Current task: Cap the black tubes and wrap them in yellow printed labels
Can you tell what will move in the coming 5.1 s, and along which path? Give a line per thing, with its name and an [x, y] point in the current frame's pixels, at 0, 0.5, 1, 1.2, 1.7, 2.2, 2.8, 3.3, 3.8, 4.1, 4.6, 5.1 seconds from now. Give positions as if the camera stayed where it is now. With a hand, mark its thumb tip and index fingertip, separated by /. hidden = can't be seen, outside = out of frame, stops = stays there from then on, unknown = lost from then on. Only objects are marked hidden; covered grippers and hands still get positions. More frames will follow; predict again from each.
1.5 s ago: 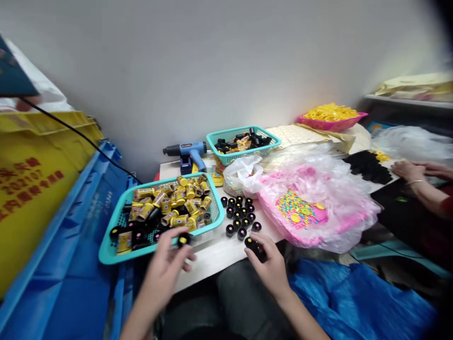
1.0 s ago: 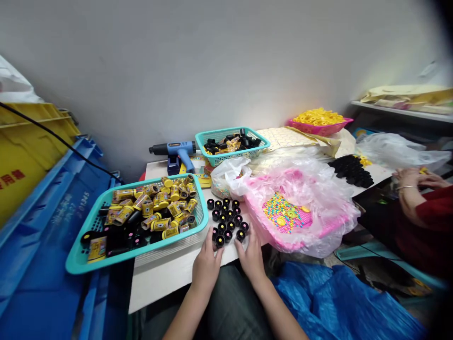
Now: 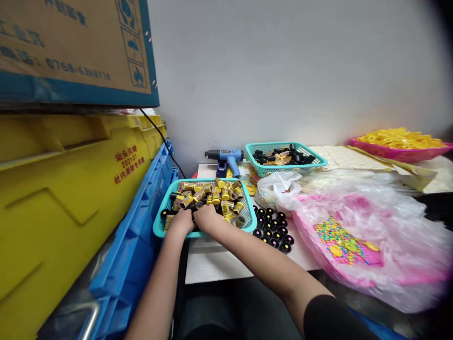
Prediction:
black tube with pink centre: hidden hidden [249, 254] [259, 249] hidden hidden hidden hidden hidden hidden hidden hidden
black tube with pink centre: hidden hidden hidden hidden hidden [192, 216] [261, 247] hidden hidden hidden hidden hidden
black tube with pink centre: hidden hidden hidden hidden hidden [212, 219] [297, 257] [293, 255] [293, 255] [293, 255] [293, 255] hidden
black tube with pink centre: hidden hidden hidden hidden hidden hidden hidden hidden [195, 222] [187, 226] [189, 237] [225, 255]
black tube with coloured centre: hidden hidden hidden hidden hidden hidden hidden hidden hidden hidden [195, 208] [263, 223]
left hand: [198, 221]/[195, 215] [200, 218]/[197, 213] [247, 260]/[253, 251] [259, 255]/[263, 243] [201, 224]/[205, 219] [198, 218]/[191, 205] [252, 250]/[257, 240] [205, 221]/[203, 219] [198, 225]/[199, 213] [192, 227]/[182, 218] [193, 240]/[187, 229] [224, 260]/[227, 249]
right hand: [193, 223]/[195, 217] [204, 221]/[207, 217] [291, 259]/[289, 261] [288, 259]/[286, 262] [230, 228]/[227, 229] [211, 225]/[212, 219] [299, 265]/[296, 247] [263, 238]/[259, 229] [248, 209]/[243, 209] [213, 221]/[207, 222] [195, 219]/[197, 214] [261, 230]/[256, 216]

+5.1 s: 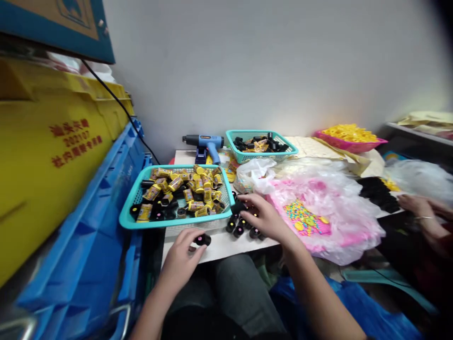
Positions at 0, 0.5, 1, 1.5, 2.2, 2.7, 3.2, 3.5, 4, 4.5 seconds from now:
black tube with pink centre: [202, 240] [233, 235] hidden hidden hidden hidden hidden hidden hidden hidden
black tube with coloured centre: [241, 206] [252, 234] hidden hidden hidden hidden hidden hidden hidden hidden
black tube with yellow centre: hidden hidden hidden [180, 211] [221, 234] [223, 232] [225, 230] stops
black tube with coloured centre: hidden hidden hidden [208, 195] [244, 242] hidden hidden hidden hidden hidden
black tube with pink centre: hidden hidden hidden hidden hidden hidden hidden [198, 232] [225, 238] [225, 238]
black tube with coloured centre: hidden hidden hidden hidden hidden hidden hidden [237, 223] [254, 239] [254, 238]
left hand: [202, 245]/[205, 234] [220, 235]/[220, 222] unknown
right hand: [239, 213]/[234, 200] [250, 236]/[249, 223] [183, 207]/[179, 209] [200, 196]/[197, 189] [244, 248]/[242, 241] [200, 211]/[195, 209] [182, 207]/[176, 197] [239, 230]/[238, 216] [257, 246]/[261, 233] [188, 198]/[188, 197]

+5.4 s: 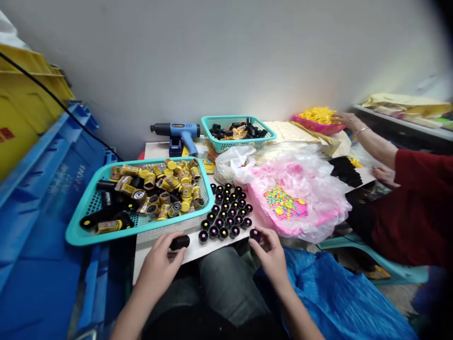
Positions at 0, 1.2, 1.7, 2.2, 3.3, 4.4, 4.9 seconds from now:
black tube with pink centre: [180, 243] [189, 232] stops
black tube with yellow centre: hidden hidden [129, 214] [175, 250] [185, 242] stops
left hand: [183, 249]/[182, 237] [142, 203]/[135, 201] [133, 210]/[133, 204] [179, 254]/[177, 244] [138, 205]/[132, 202] [165, 249]/[165, 235] [110, 221]/[113, 231]
right hand: [252, 239]/[255, 228] [162, 198]/[165, 192] [163, 195]/[165, 190] [247, 242]/[246, 229] [159, 208]/[164, 203] [232, 226]/[231, 218] [242, 229]/[240, 222]

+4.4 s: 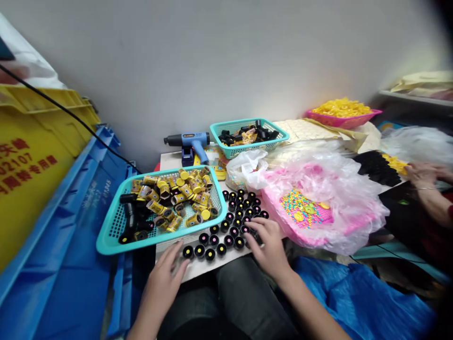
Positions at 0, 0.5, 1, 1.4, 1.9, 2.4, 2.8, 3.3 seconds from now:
black tube with pink centre: hidden hidden hidden [157, 241] [181, 263] stops
black tube with pink centre: hidden hidden hidden hidden hidden [119, 219] [176, 251] [151, 257]
left hand: [180, 258]/[180, 243] [130, 231]/[133, 240] unknown
right hand: [246, 235]/[244, 226] [256, 237]/[255, 230] [261, 244]/[258, 238] [241, 211]/[236, 210] [145, 223]/[140, 224] [125, 224]/[122, 216] [178, 258]/[180, 239] [208, 235]/[205, 229]

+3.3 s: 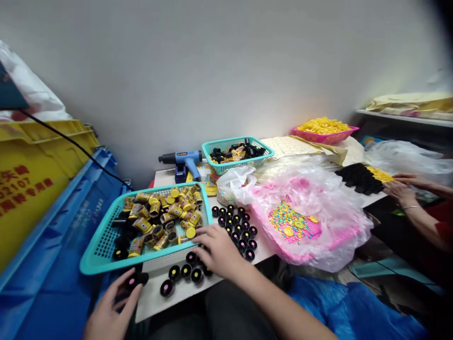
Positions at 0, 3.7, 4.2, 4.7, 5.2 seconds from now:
black tube with pink centre: [134, 281] hidden [165, 269] stops
left hand: [144, 286]/[134, 272] [236, 186]/[226, 181] [231, 187]/[233, 185] [228, 186]/[223, 178] [257, 303]/[259, 302]
right hand: [192, 254]/[190, 248] [239, 186]/[238, 186] [241, 185]/[237, 180] [236, 183]/[235, 181] [245, 187]/[247, 184]

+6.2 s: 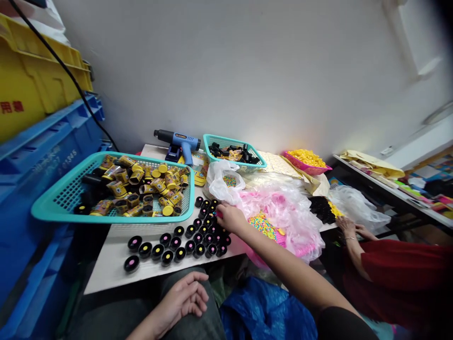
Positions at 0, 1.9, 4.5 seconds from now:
pinch of small colourful beads: [218, 212] [221, 198] [208, 195]
right hand: [219, 218]/[217, 213] [220, 199]/[221, 198] [208, 199]/[208, 197]

